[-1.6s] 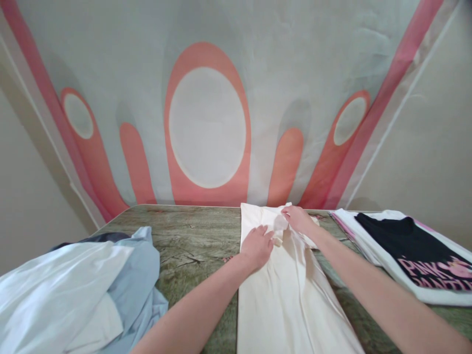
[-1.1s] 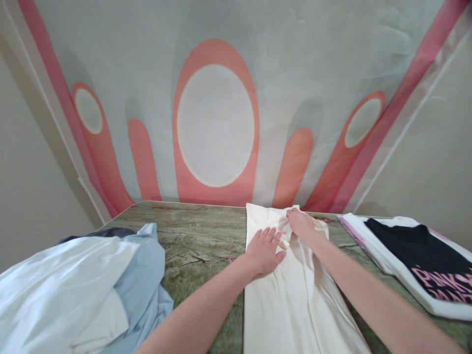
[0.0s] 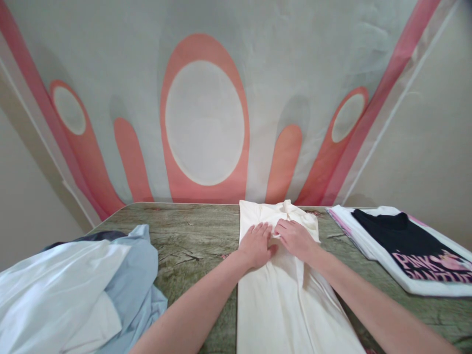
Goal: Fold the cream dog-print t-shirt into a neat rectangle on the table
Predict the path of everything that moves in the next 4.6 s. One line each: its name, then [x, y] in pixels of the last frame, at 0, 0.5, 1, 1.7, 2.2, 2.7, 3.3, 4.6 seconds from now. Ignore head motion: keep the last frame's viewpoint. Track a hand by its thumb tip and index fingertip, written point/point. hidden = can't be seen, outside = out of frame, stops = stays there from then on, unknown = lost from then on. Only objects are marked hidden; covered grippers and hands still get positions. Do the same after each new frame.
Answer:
left hand: [277, 246]/[274, 229] [278, 246]/[272, 234] [277, 246]/[274, 238] [276, 244]/[269, 224] [276, 244]/[271, 226] [278, 247]/[275, 230] [278, 247]/[273, 230] [278, 248]/[277, 235]
right hand: [282, 236]/[276, 237] [290, 238]/[281, 241] [287, 214]/[284, 211] [289, 216]/[284, 215] [286, 209]/[283, 210] [288, 210]/[284, 210] [287, 213]/[282, 211] [260, 221]/[256, 214]

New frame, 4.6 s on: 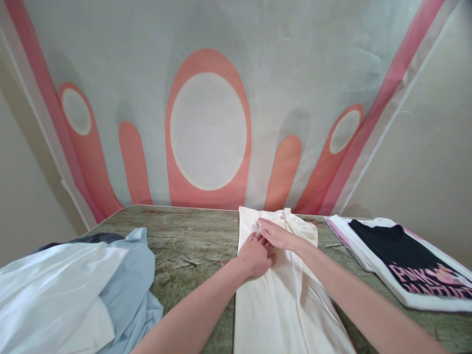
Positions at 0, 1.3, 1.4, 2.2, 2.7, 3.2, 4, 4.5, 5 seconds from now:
left hand: [277, 256]/[276, 243] [259, 222]/[261, 216] [262, 224]/[260, 213] [252, 220]/[250, 208] [247, 220]/[243, 212] [256, 222]/[251, 214] [257, 224]/[251, 215] [258, 239]/[256, 228] [262, 252]/[258, 236]
right hand: [260, 229]/[255, 221] [271, 217]/[273, 218] [272, 215]/[273, 216] [261, 219]/[251, 211] [258, 223]/[262, 215] [255, 233]/[255, 223] [267, 262]/[262, 243] [273, 267]/[270, 246] [268, 251]/[266, 253]

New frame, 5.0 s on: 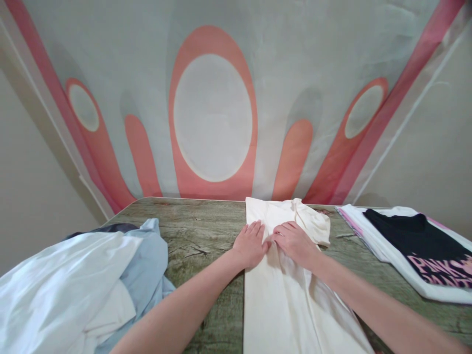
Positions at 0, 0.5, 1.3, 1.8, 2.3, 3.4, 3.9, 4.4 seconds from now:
cream t-shirt: [291, 276] [291, 279] [295, 286] [294, 285] [294, 285] [299, 298] [294, 286] [291, 273]
right hand: [276, 240]/[274, 242] [281, 241]/[276, 243] [276, 288]/[273, 259] [276, 275]/[275, 248] [276, 287]/[274, 256] [280, 285]/[275, 256] [326, 225]/[326, 216] unknown

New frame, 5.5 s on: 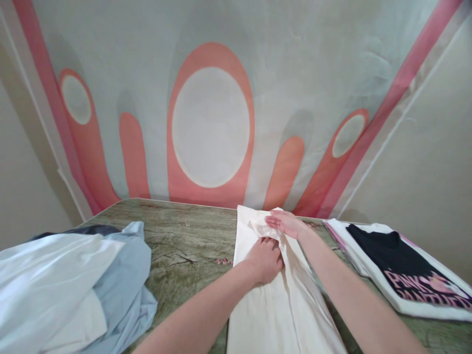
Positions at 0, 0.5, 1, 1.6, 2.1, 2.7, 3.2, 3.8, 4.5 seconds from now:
cream t-shirt: [275, 284] [279, 295] [279, 294] [277, 289] [276, 285] [277, 286] [281, 286] [270, 276] [269, 278]
left hand: [284, 259]/[282, 249] [283, 260]/[284, 255] [253, 227]/[255, 221] [256, 225]/[258, 216] [263, 216]/[259, 212] [257, 217]/[255, 210] unknown
right hand: [272, 214]/[272, 213] [299, 255]/[293, 245] [292, 274]/[286, 256] [284, 292]/[278, 263] [284, 292]/[278, 263] [286, 292]/[279, 264] [289, 279]/[279, 262] [278, 211]/[272, 208] [280, 208]/[279, 209]

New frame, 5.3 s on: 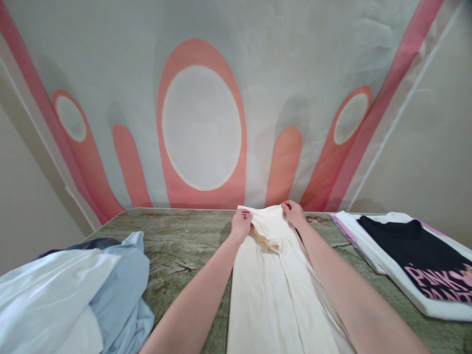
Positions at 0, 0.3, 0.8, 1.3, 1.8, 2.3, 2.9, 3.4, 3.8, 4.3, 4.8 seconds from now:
cream t-shirt: [275, 280] [276, 281] [279, 286] [280, 288] [281, 290] [281, 292] [276, 278] [278, 283] [276, 280] stops
left hand: [252, 215]/[251, 214] [253, 220]/[252, 215] [254, 213]/[251, 209] [255, 226]/[259, 220] [250, 224]/[255, 214] [245, 219]/[252, 214] [244, 220]/[249, 215] [273, 236]/[273, 226] [279, 236]/[280, 234] [281, 242]/[279, 229] [281, 244]/[268, 224]
right hand: [284, 205]/[281, 206] [285, 206]/[283, 203] [277, 231]/[272, 224] [276, 233]/[272, 227] [276, 234]/[270, 229] [276, 245]/[270, 243] [271, 252]/[265, 247] [278, 242]/[272, 244] [282, 228]/[273, 222] [272, 222]/[270, 213] [280, 212]/[283, 206]

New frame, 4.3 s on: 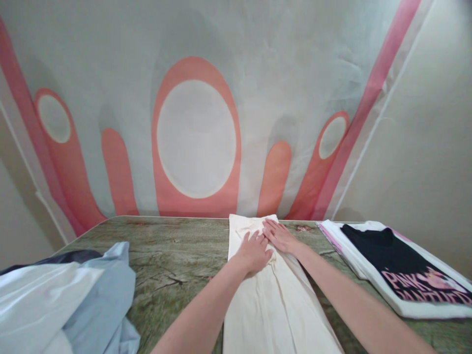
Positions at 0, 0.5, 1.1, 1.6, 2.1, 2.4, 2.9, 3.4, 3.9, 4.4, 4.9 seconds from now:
cream t-shirt: [269, 287] [271, 288] [275, 302] [279, 314] [279, 315] [278, 311] [280, 314] [279, 312] [280, 312] [280, 312] [278, 307]
left hand: [273, 251]/[271, 238] [274, 252]/[261, 233] [265, 246]/[259, 232] [265, 246]/[259, 232] [275, 256]/[276, 248] [270, 256]/[275, 250] [266, 257]/[268, 257] [264, 256]/[266, 248] [257, 250]/[261, 249] [255, 247]/[262, 249] [241, 230]/[243, 229]
right hand: [265, 231]/[263, 222] [272, 221]/[274, 215] [290, 254]/[284, 243] [288, 289]/[281, 266] [297, 279]/[283, 267] [293, 274]/[279, 264] [293, 274]/[278, 266] [288, 276]/[278, 270] [282, 288]/[273, 275] stops

